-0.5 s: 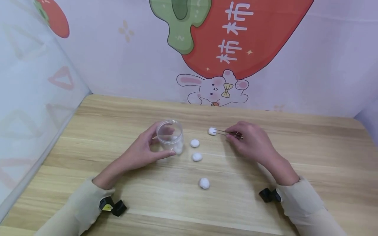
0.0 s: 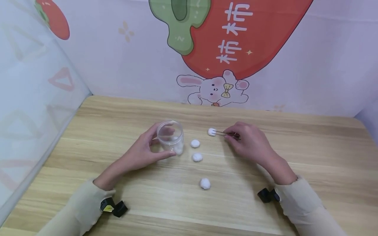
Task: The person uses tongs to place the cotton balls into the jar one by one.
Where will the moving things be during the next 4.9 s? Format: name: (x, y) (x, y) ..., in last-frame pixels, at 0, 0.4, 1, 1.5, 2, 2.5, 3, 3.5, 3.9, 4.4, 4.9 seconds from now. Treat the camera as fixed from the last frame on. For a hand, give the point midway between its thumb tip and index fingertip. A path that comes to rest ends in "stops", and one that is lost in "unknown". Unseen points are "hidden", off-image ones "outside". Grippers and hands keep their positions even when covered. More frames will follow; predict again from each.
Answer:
metal tweezers: (226, 134) (227, 134) (226, 132) (224, 130) (222, 130) (215, 132) (207, 131) (201, 131) (200, 132) (196, 133) (196, 134)
white cotton ball: (212, 132) (212, 132) (211, 131) (206, 128) (202, 127) (193, 129) (185, 129) (179, 129) (178, 130) (176, 132) hidden
right hand: (226, 136) (226, 137) (225, 135) (222, 133) (219, 133) (212, 134) (204, 134) (197, 134) (196, 134) stops

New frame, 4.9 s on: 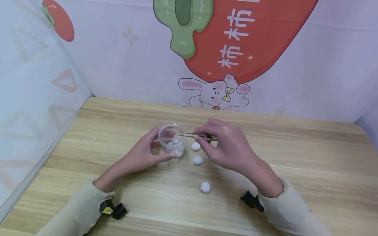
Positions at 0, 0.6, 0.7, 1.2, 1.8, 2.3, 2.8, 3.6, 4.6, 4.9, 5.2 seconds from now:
metal tweezers: (197, 136) (204, 136) (206, 137) (217, 150) (225, 170) (224, 187) (224, 187) (222, 187) (221, 188) (221, 186) (221, 184)
right hand: (195, 139) (201, 139) (202, 141) (215, 154) (221, 174) (223, 190) (223, 192) (222, 192) (220, 192) (221, 191) (221, 189)

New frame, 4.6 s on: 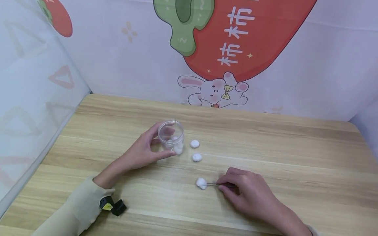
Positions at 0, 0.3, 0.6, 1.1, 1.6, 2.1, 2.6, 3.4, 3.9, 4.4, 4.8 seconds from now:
metal tweezers: (220, 184) (220, 183) (221, 181) (221, 174) (219, 163) (216, 153) (213, 142) (205, 131) (204, 132) stops
white cotton ball: (201, 184) (202, 182) (202, 180) (203, 173) (197, 160) (192, 149) (191, 136) (182, 126) (181, 127) (179, 127) (178, 128)
right hand: (219, 189) (220, 187) (220, 185) (221, 178) (216, 166) (213, 156) (210, 145) (201, 134) (200, 134) stops

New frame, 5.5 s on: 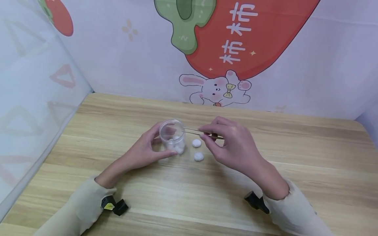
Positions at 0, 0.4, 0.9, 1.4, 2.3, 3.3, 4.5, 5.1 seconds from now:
metal tweezers: (204, 134) (210, 136) (219, 147) (221, 153) (217, 156) (214, 158) (215, 145) (212, 135)
white cotton ball: (199, 157) (199, 157) (199, 157) (199, 157) (199, 157) (197, 157) (195, 140) (191, 129)
right hand: (200, 136) (207, 139) (215, 149) (219, 155) (216, 159) (212, 162) (213, 148) (209, 137)

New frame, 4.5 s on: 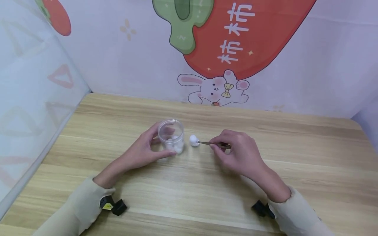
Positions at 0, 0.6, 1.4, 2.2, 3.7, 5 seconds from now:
metal tweezers: (214, 144) (211, 134) (207, 128) (202, 130) (202, 131) (220, 142)
white cotton ball: (193, 140) (189, 129) (183, 121) (177, 123) hidden hidden
right hand: (212, 147) (207, 137) (203, 130) (198, 132) (199, 134) (216, 144)

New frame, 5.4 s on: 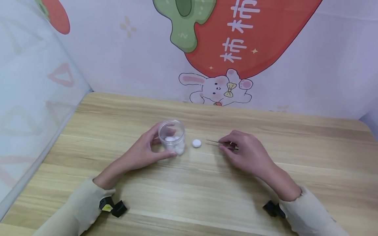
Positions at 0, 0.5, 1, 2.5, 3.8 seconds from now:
metal tweezers: (223, 144) (216, 145) (212, 144) (212, 141) (218, 128)
white cotton ball: (197, 143) (197, 143) (197, 143) (195, 140) (195, 123)
right hand: (220, 147) (214, 147) (210, 147) (210, 144) (213, 130)

